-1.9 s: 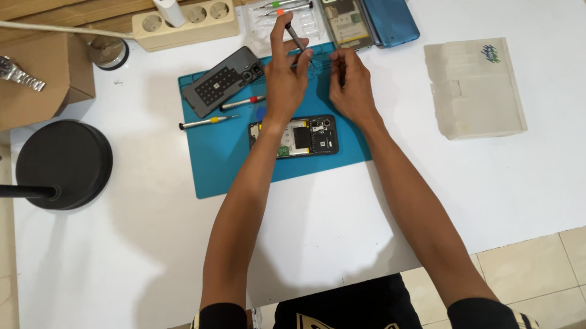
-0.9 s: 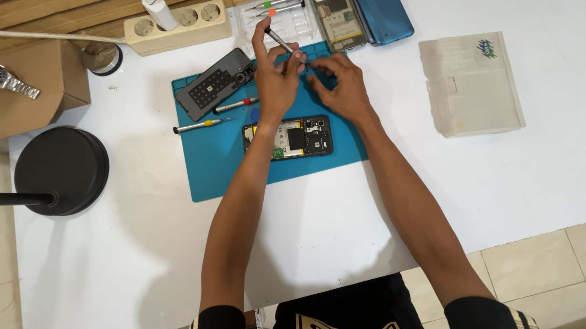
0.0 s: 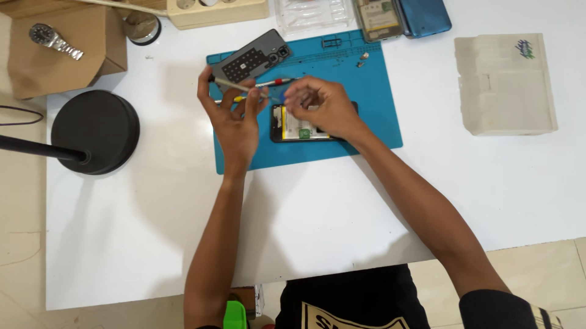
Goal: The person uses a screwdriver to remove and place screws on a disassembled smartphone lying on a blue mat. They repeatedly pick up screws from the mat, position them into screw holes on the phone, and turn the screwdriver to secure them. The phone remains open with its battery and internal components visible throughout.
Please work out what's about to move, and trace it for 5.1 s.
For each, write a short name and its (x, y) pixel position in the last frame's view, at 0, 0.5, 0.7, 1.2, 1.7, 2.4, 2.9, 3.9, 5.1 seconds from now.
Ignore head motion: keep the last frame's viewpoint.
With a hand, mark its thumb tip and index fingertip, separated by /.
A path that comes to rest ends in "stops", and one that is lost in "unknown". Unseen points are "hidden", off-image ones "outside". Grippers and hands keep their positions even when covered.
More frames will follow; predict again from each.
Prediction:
gray precision screwdriver: (234, 86) (247, 99) (248, 99) (252, 101) (256, 102) (264, 109) (270, 117) (276, 119) (275, 126)
left hand: (256, 92)/(208, 68) (264, 106)/(225, 82) (266, 106)/(226, 82) (269, 109)/(230, 80) (272, 111)/(234, 81) (275, 122)/(249, 84) (279, 132)/(265, 94) (283, 131)/(274, 104) (277, 131)/(271, 105)
right hand: (290, 110)/(289, 98) (290, 122)/(288, 101) (290, 121)/(289, 100) (291, 120)/(289, 99) (291, 121)/(289, 99) (293, 133)/(284, 108) (297, 136)/(279, 113) (280, 141)/(274, 97) (279, 142)/(270, 102)

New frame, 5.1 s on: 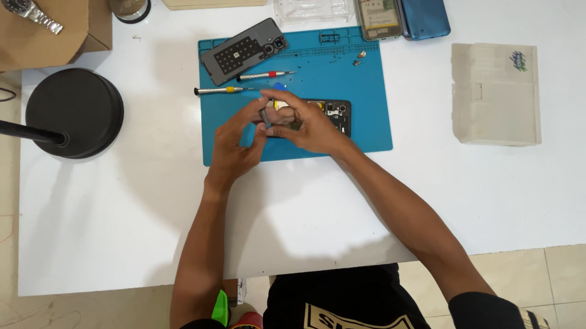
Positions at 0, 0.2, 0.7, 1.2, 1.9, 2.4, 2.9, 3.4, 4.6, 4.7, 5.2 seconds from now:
gray precision screwdriver: (266, 119) (264, 119) (266, 122) (266, 119) (269, 121) (264, 122) (261, 120) (257, 116) (311, 110) (312, 109) (317, 120)
left hand: (268, 124)/(264, 98) (273, 127)/(263, 98) (268, 129)/(270, 104) (271, 130)/(266, 104) (277, 133)/(267, 105) (271, 133)/(263, 104) (271, 131)/(254, 96) (275, 127)/(233, 95) (322, 124)/(297, 86) (323, 127)/(301, 86) (324, 134)/(313, 99)
right hand: (270, 135)/(263, 94) (266, 139)/(261, 92) (269, 138)/(266, 91) (342, 59)/(341, 50) (343, 67)/(345, 62) (341, 65)/(349, 61) (341, 123)/(345, 111) (336, 124)/(341, 102) (336, 135)/(345, 112) (336, 134)/(345, 112) (346, 149)/(342, 120)

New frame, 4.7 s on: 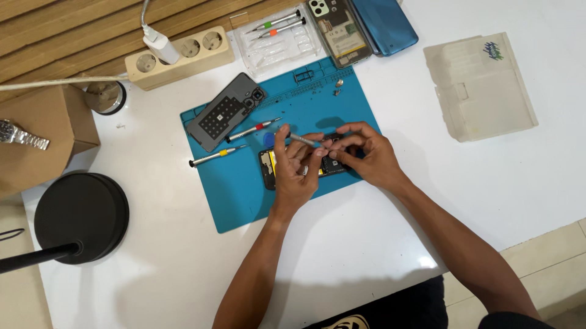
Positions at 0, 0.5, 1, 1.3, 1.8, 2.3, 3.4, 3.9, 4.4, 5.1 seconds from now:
gray precision screwdriver: (306, 141) (313, 150) (313, 145) (315, 144) (318, 140) (316, 140) (323, 138) (329, 138) (314, 134) (313, 136)
left hand: (321, 153)/(289, 123) (323, 160)/(304, 133) (319, 156)/(306, 125) (317, 154)/(315, 125) (321, 151)/(321, 119) (325, 151)/(319, 120) (326, 147)/(323, 121) (329, 156)/(327, 134) (323, 142)/(316, 116) (322, 145)/(316, 119)
right hand: (334, 154)/(337, 131) (348, 166)/(337, 140) (349, 164)/(333, 135) (344, 156)/(334, 127) (333, 156)/(328, 127) (334, 157)/(330, 127) (328, 177)/(337, 118) (331, 148)/(330, 113) (315, 87)/(318, 82) (335, 115)/(339, 109)

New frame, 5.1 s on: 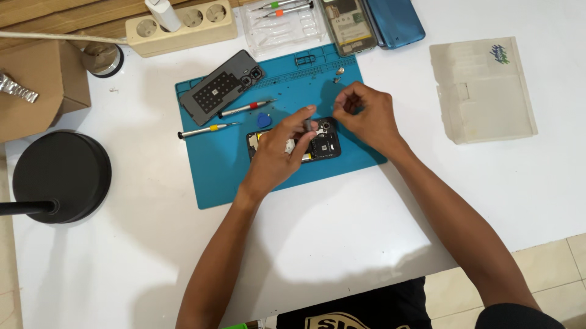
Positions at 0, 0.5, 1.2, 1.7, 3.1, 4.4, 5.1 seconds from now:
gray precision screwdriver: (309, 124) (305, 125) (295, 116) (309, 114) (314, 98) stops
left hand: (317, 135)/(313, 107) (312, 138)/(305, 107) (311, 127)/(275, 94) (319, 128)/(292, 90) (325, 114)/(301, 72) stops
right hand: (335, 109)/(339, 104) (336, 129)/(338, 117) (328, 135)/(332, 117) (328, 134)/(332, 113) (336, 125)/(345, 101) stops

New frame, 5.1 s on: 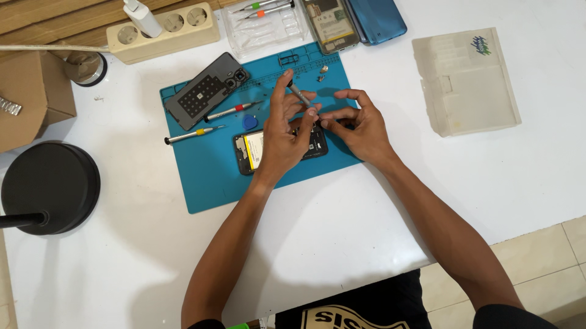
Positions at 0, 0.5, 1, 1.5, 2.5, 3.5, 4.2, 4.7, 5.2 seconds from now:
gray precision screwdriver: (301, 96) (308, 100) (310, 98) (314, 101) (331, 102) (333, 103) (320, 93) (232, 60) (221, 57)
left hand: (314, 112)/(288, 71) (320, 113)/(297, 73) (316, 111)/(307, 73) (320, 115)/(316, 77) (336, 114)/(333, 86) (337, 115)/(335, 87) (323, 106)/(322, 77) (243, 65)/(210, 35) (232, 60)/(190, 29)
right hand: (326, 124)/(335, 97) (327, 125)/(336, 97) (336, 126)/(331, 96) (339, 127)/(333, 97) (325, 117)/(330, 77) (322, 127)/(334, 80) (318, 163)/(328, 90) (313, 96)/(311, 84) (311, 74)/(316, 74)

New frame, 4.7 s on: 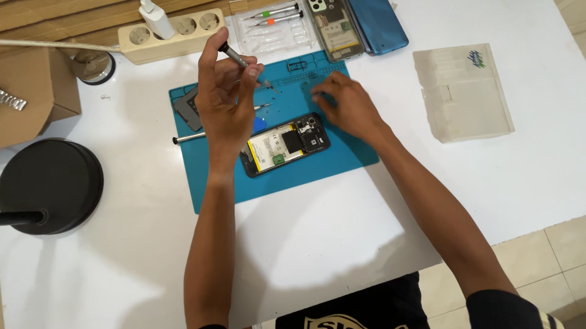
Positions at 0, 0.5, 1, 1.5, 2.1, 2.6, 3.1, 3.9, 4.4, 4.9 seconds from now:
gray precision screwdriver: (244, 64) (233, 60) (253, 65) (303, 91) (304, 93) (307, 103) (307, 126) (315, 132) (315, 130) (316, 123)
left hand: (253, 70)/(224, 39) (243, 64)/(205, 32) (265, 71)/(236, 39) (312, 99)/(298, 63) (311, 100)/(296, 66) (316, 120)/(304, 75) (314, 141)/(311, 102) (317, 147)/(323, 111) (322, 142)/(321, 113) (318, 135)/(321, 108)
right hand: (315, 103)/(313, 92) (313, 82)/(317, 83) (321, 106)/(328, 101) (326, 131)/(330, 112) (328, 125)/(335, 105) (320, 139)/(326, 112) (329, 151)/(318, 120) (325, 153)/(318, 119) (313, 151)/(317, 101) (315, 151)/(311, 101)

